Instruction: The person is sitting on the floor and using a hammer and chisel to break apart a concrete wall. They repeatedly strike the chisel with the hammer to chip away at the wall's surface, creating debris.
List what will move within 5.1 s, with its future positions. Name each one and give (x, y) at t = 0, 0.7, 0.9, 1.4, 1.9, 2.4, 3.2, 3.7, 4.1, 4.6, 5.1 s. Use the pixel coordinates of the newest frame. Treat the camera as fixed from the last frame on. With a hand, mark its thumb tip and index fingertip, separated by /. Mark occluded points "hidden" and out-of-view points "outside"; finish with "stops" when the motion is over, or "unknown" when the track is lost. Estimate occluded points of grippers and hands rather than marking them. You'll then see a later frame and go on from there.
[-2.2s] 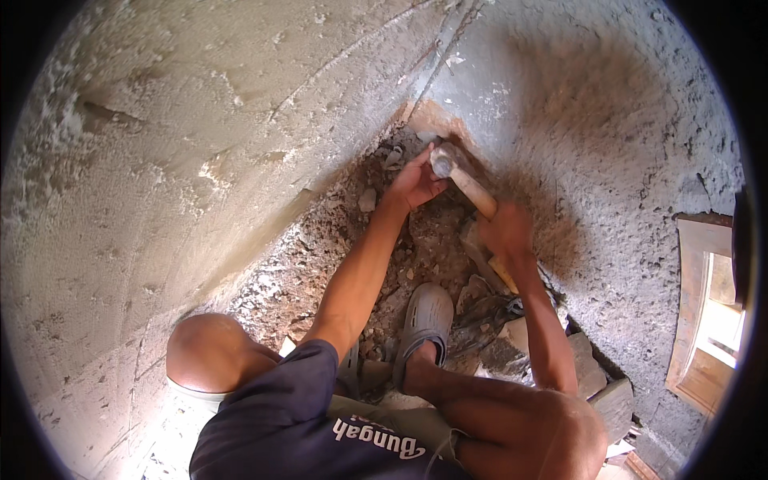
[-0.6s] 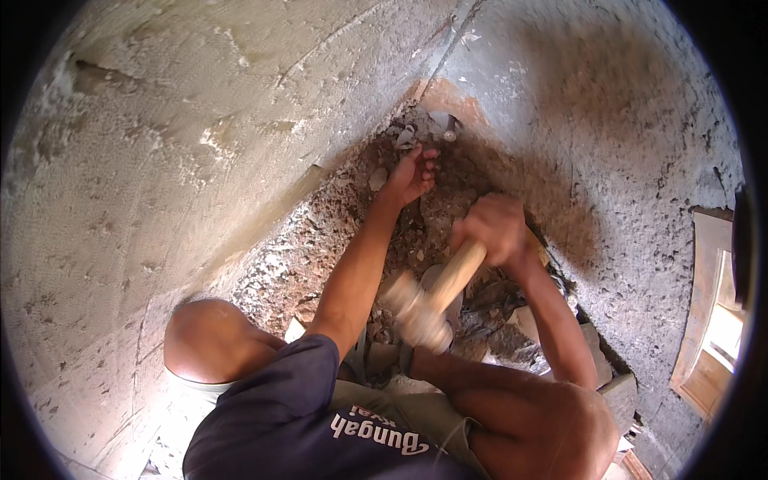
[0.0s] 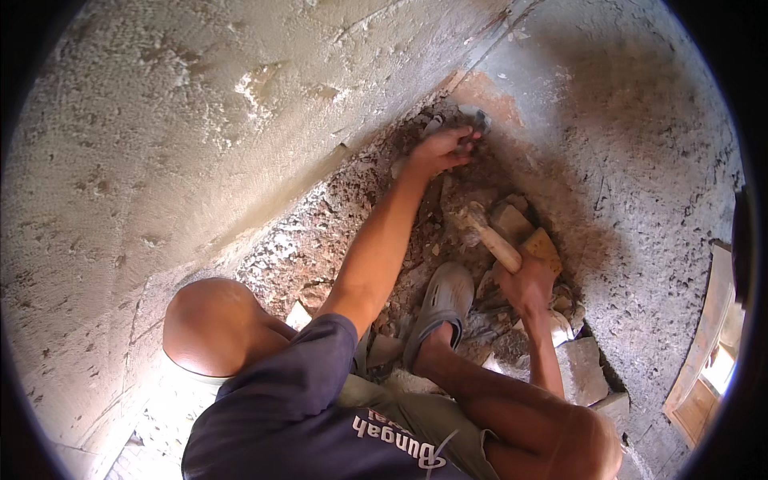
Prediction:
wooden-handled claw hammer: (492, 240) (491, 233) (487, 234) (481, 232) (490, 205) (453, 152) (439, 199) hidden hidden hidden hidden
left hand: (470, 130)/(476, 138) (471, 146)/(465, 153) (473, 140)/(468, 147) (463, 121)/(463, 134) (429, 165)/(439, 174) (368, 216)/(381, 222) (377, 213)/(389, 213) (418, 169)/(425, 170) (433, 154)/(436, 157) (446, 148)/(427, 143) (444, 145)/(423, 141)
right hand: (506, 263)/(514, 251) (508, 256)/(515, 250) (506, 255)/(514, 247) (502, 261)/(511, 248) (489, 232)/(497, 226) (443, 163)/(447, 178) (434, 210)/(441, 206) (439, 242)/(443, 238) (451, 231)/(451, 229) (455, 229)/(455, 224) (463, 212)/(465, 221)

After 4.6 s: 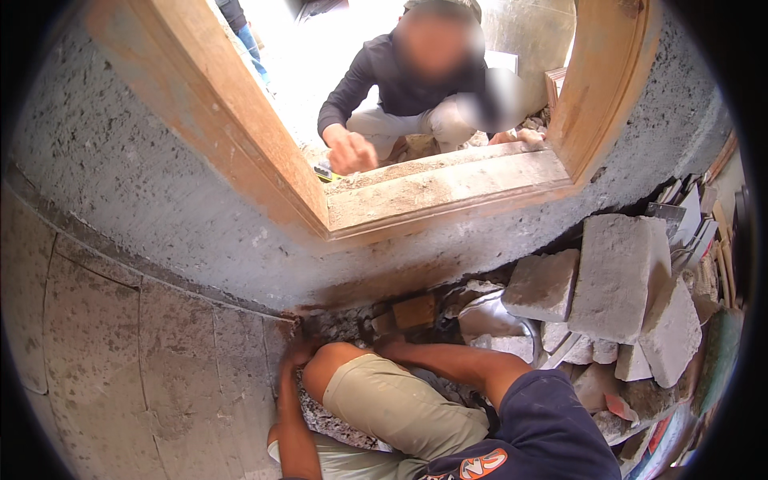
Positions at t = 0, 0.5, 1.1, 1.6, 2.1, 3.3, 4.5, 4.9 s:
wooden-handled claw hammer: hidden hidden (368, 348) (373, 345) (363, 352) (325, 366) (320, 337) (317, 324)
left hand: (319, 344)/(317, 348) (308, 349)/(306, 355) (332, 326)/(344, 334) (326, 320)/(333, 323) (310, 320)/(321, 320) (311, 316)/(312, 312) (311, 315)/(315, 314) (312, 316)/(317, 316)
right hand: (379, 357)/(381, 353) (369, 347)/(379, 346) (377, 347)/(394, 340) (381, 353)/(391, 336) (372, 348)/(367, 334) (343, 355)/(341, 348) (342, 338)/(340, 331) (336, 328)/(338, 322)

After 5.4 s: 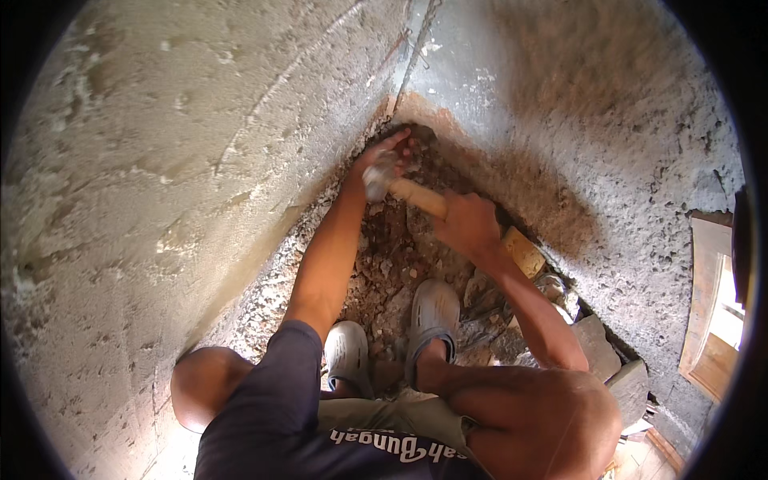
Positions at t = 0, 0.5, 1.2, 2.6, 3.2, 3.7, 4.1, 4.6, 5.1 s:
wooden-handled claw hammer: (413, 193) (445, 246) (481, 239) (464, 187) (466, 270) (469, 213) (476, 205) (472, 218) (475, 220)
small metal chisel: (398, 149) (415, 149) (439, 150) (437, 138) (437, 144) (437, 140) (432, 139) hidden hidden
left hand: (407, 131)/(411, 142) (438, 161)/(442, 176) (432, 147)/(446, 163) (429, 126)/(441, 136) (430, 133)/(443, 140) (432, 132)/(444, 139) (429, 132)/(444, 138) (414, 169)/(420, 182) (420, 156)/(423, 175)
right hand: (440, 219)/(447, 206) (456, 253)/(460, 240) (476, 252)/(484, 245) (469, 208)/(477, 208) (461, 226)/(470, 223) (466, 219)/(470, 213) (473, 208)/(479, 206) (476, 242)/(484, 235) (480, 246)/(487, 240)

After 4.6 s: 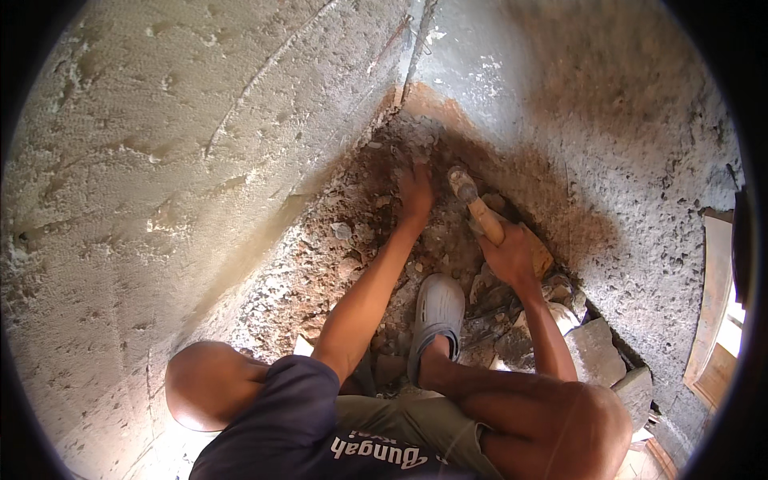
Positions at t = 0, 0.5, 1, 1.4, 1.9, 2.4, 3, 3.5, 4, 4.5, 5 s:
wooden-handled claw hammer: (480, 212) (483, 214) (480, 219) (477, 223) (468, 232) (467, 243) (448, 254) (434, 261) (443, 261) (451, 252) (421, 231)
left hand: (422, 162)/(429, 175) (428, 148)/(431, 168) (423, 146)/(428, 164) (427, 150)/(430, 169) (429, 167)/(422, 187) (429, 183)/(420, 190) (416, 173)/(426, 152) (416, 158)/(419, 148) (430, 144)/(424, 156) (415, 134)/(421, 142) (410, 129)/(415, 136)
right hand: (483, 237)/(492, 231) (487, 242)/(495, 235) (488, 247)/(494, 243) (484, 251)/(493, 247) (478, 260)/(485, 258) (474, 274)/(481, 273) (449, 267)/(455, 273) (426, 286)/(440, 289) (435, 283)/(444, 298) (447, 271)/(457, 269) (447, 233)/(452, 215)

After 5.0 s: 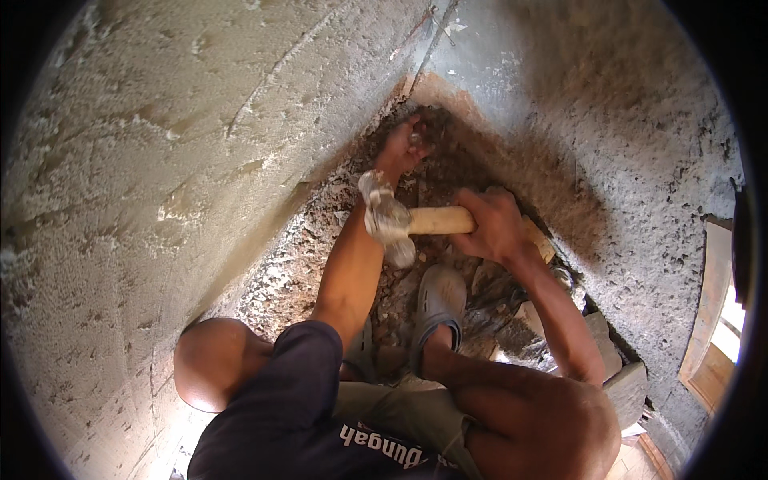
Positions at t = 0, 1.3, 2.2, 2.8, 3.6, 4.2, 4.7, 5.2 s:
wooden-handled claw hammer: (430, 221) (412, 195) (413, 255) (438, 160) (484, 223) (495, 232) (484, 218) (460, 242)
small metal chisel: (418, 134) (409, 129) (410, 134) hidden hidden hidden (434, 149) (428, 147)
left hand: (416, 118)/(420, 125) (412, 112)/(419, 119) (413, 119)/(423, 123) (411, 115)/(415, 122) (427, 118)/(438, 138) (412, 139)/(426, 152) (428, 127)/(443, 145) (427, 124)/(433, 145)
right hand: (455, 224)/(460, 207) (450, 199)/(454, 189) (438, 207)/(452, 198) (452, 192)/(457, 180) (486, 246)/(494, 240) (492, 256)/(497, 257) (490, 240)/(496, 234) (479, 234)/(487, 226)

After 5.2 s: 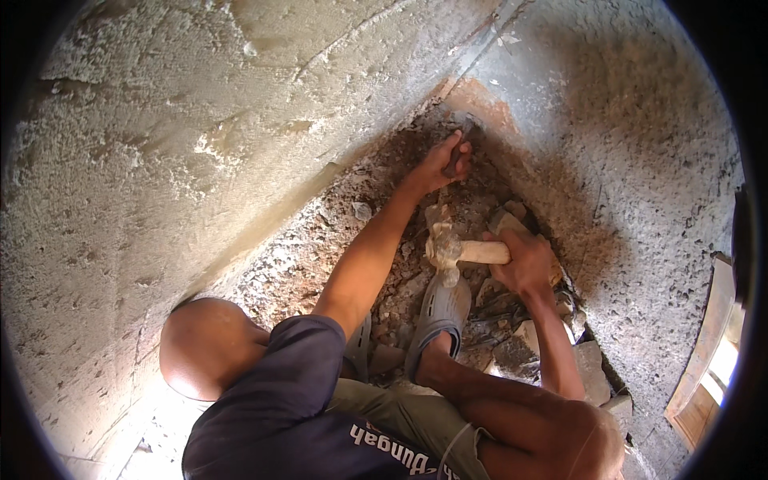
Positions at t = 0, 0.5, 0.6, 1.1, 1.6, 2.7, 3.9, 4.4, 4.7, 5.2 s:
wooden-handled claw hammer: (475, 251) (473, 249) (484, 192) (472, 244) (471, 238) (463, 217) (459, 197) (474, 175) (483, 212) (496, 227)
small metal chisel: (456, 152) (463, 147) (465, 136) hidden hidden (450, 143) (447, 132) hidden hidden hidden
left hand: (458, 129)/(461, 151) (463, 124)/(468, 139) (463, 120)/(467, 132) (462, 131)/(470, 152) (461, 128)/(455, 151) (462, 120)/(458, 139) (463, 113)/(458, 124) (454, 111)/(457, 126) (453, 130)/(451, 151) (448, 159)/(434, 175)
right hand: (495, 246)/(504, 239) (490, 232)/(499, 229) (503, 219)/(511, 215) (494, 238)/(502, 240) (496, 246)/(502, 239) (488, 221)/(492, 209) (480, 218)/(485, 207) (484, 213)/(492, 208) (491, 242)/(499, 237) (498, 254)/(504, 253)

